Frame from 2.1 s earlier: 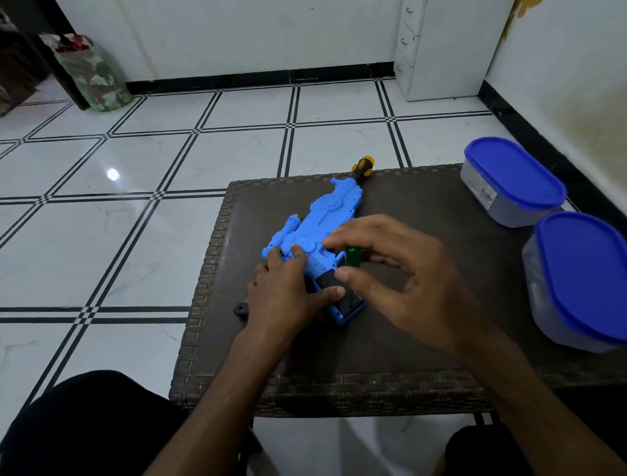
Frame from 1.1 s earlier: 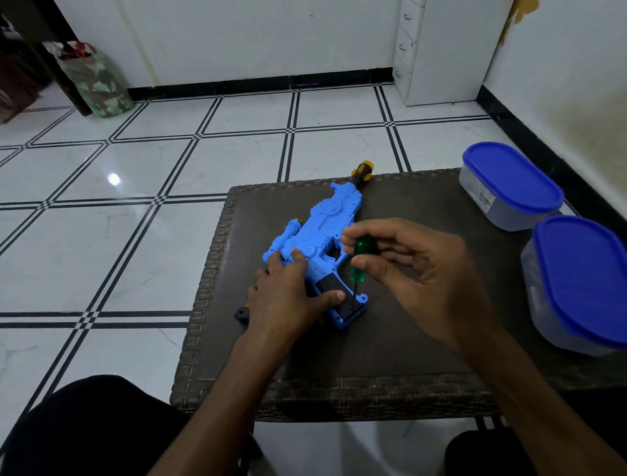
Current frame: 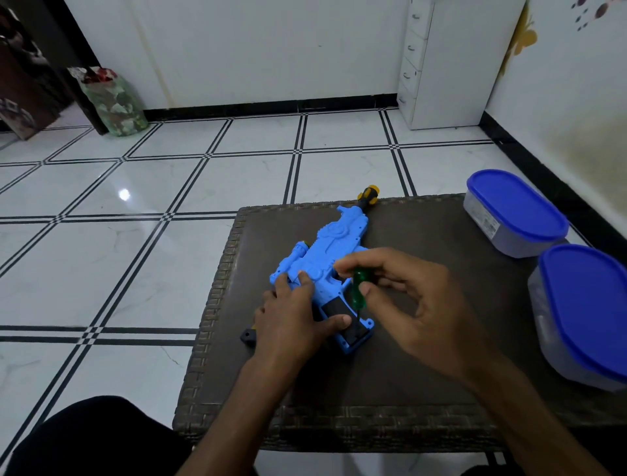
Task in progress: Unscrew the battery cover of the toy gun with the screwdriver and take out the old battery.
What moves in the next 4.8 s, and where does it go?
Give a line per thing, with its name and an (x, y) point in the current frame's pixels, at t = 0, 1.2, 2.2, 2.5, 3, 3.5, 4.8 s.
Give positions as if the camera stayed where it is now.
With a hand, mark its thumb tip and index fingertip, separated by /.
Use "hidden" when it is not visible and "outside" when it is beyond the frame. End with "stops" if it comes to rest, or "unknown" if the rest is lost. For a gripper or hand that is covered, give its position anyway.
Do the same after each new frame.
right hand: (362, 287)/(340, 263) (345, 302)/(338, 282) (361, 291)/(354, 254) (360, 295)/(354, 261) (354, 297)/(350, 284) (347, 303)/(341, 287) (353, 302)/(340, 285)

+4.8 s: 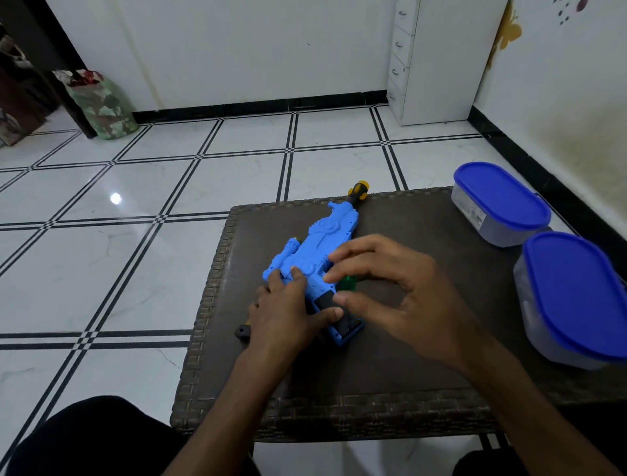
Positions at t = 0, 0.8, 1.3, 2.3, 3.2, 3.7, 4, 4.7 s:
left hand: (343, 309)/(305, 278) (340, 310)/(297, 267) (340, 310)/(296, 267) (340, 312)/(300, 276) (341, 311)/(301, 276) (340, 310)/(300, 275) (340, 312)/(301, 282) (340, 310)/(298, 269)
right hand: (343, 292)/(329, 276) (354, 282)/(343, 267) (356, 281)/(346, 267) (345, 280)/(326, 260) (339, 286)/(331, 267) (341, 285)/(332, 266) (342, 288)/(329, 268) (352, 282)/(343, 260)

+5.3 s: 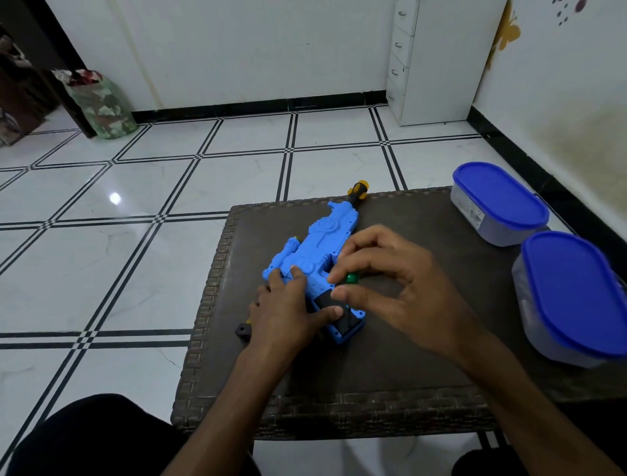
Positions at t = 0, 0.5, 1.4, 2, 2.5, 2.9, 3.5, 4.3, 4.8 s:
green-handled screwdriver: (351, 284) (342, 283) (347, 279) (349, 287) (354, 289) (354, 289) (352, 296) (365, 298) (376, 299)
left hand: (342, 308)/(305, 277) (338, 309)/(306, 277) (339, 309)/(304, 274) (339, 309)/(298, 269) (340, 309)/(298, 270) (340, 308)/(296, 266) (343, 311)/(302, 263) (343, 310)/(284, 251) (348, 306)/(288, 244)
right hand: (336, 289)/(331, 276) (329, 292)/(323, 274) (340, 284)/(330, 268) (339, 286)/(332, 270) (352, 282)/(344, 247) (352, 284)/(344, 248) (355, 293)/(332, 276) (367, 290)/(352, 271) (378, 291)/(372, 262)

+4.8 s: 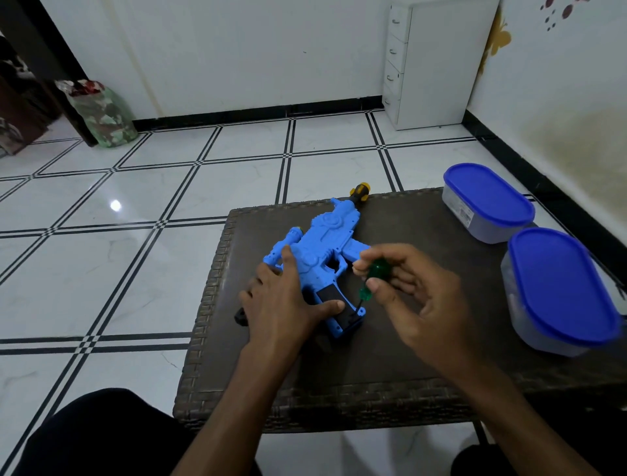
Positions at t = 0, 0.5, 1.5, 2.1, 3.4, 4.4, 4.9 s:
green-handled screwdriver: (366, 292) (373, 288) (373, 286) (350, 279) (347, 286) (344, 280) (341, 289)
left hand: (343, 302)/(285, 243) (343, 301)/(284, 243) (340, 304)/(281, 250) (337, 304)/(284, 257) (336, 310)/(284, 258) (342, 316)/(285, 258) (341, 315)/(284, 257)
right hand: (369, 284)/(362, 256) (375, 279)/(375, 245) (379, 275)/(390, 239) (340, 285)/(335, 258) (344, 275)/(336, 250) (332, 287)/(326, 270) (333, 283)/(329, 252)

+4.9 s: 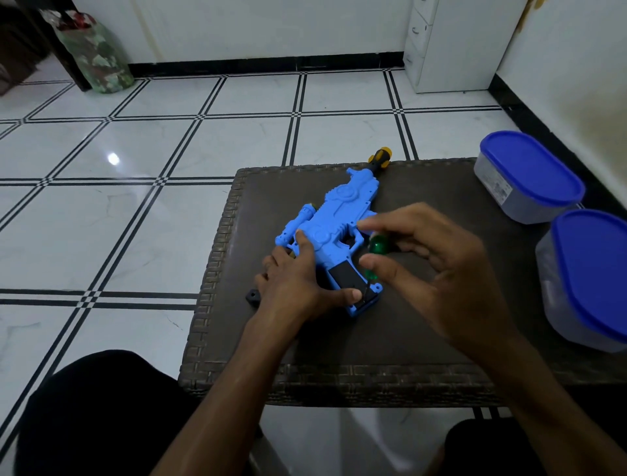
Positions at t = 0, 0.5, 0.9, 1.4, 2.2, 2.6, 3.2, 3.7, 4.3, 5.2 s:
right hand: (363, 260)/(361, 224) (369, 255)/(363, 224) (365, 259)/(362, 236) (386, 254)/(370, 227) (388, 251)/(378, 223) (388, 251)/(380, 226) (386, 253)/(378, 229) (384, 256)/(374, 231) (364, 257)/(353, 232) (372, 253)/(363, 222)

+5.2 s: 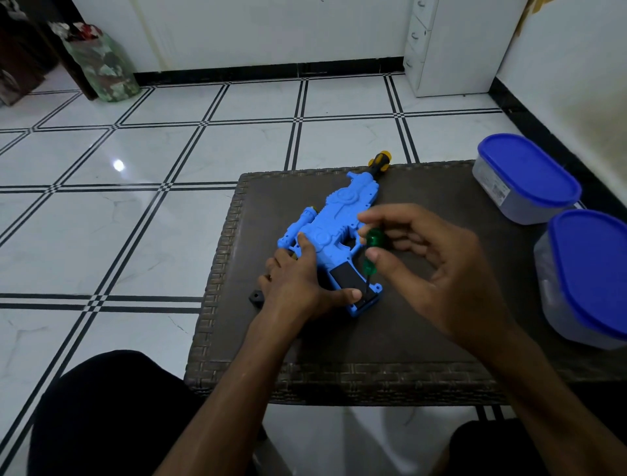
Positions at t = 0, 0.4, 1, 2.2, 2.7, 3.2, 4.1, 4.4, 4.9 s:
blue toy gun: (329, 226) (329, 225) (332, 224) (309, 237) (303, 235) stops
green-handled screwdriver: (370, 265) (371, 266) (445, 225) (398, 273) (398, 273) (398, 273) (421, 276) (409, 252) (370, 281)
black battery cover: (352, 285) (352, 285) (352, 285) (352, 285) (334, 286) (363, 298) (397, 305) stops
tiny metal screw: hidden hidden (406, 262) (448, 262) (448, 262) (448, 262) hidden hidden hidden
left hand: (361, 292)/(300, 229) (360, 291)/(300, 229) (362, 292)/(303, 229) (301, 299)/(282, 251) (306, 275)/(306, 246) (307, 276)/(304, 246) (335, 299)/(344, 256) (337, 301)/(342, 264) (337, 301)/(340, 271)
right hand: (370, 253)/(361, 223) (368, 257)/(361, 233) (450, 211)/(459, 186) (361, 280)/(376, 282) (328, 285)/(348, 285) (356, 304)/(362, 281) (425, 285)/(438, 272) (423, 260)/(426, 246) (392, 245)/(390, 238)

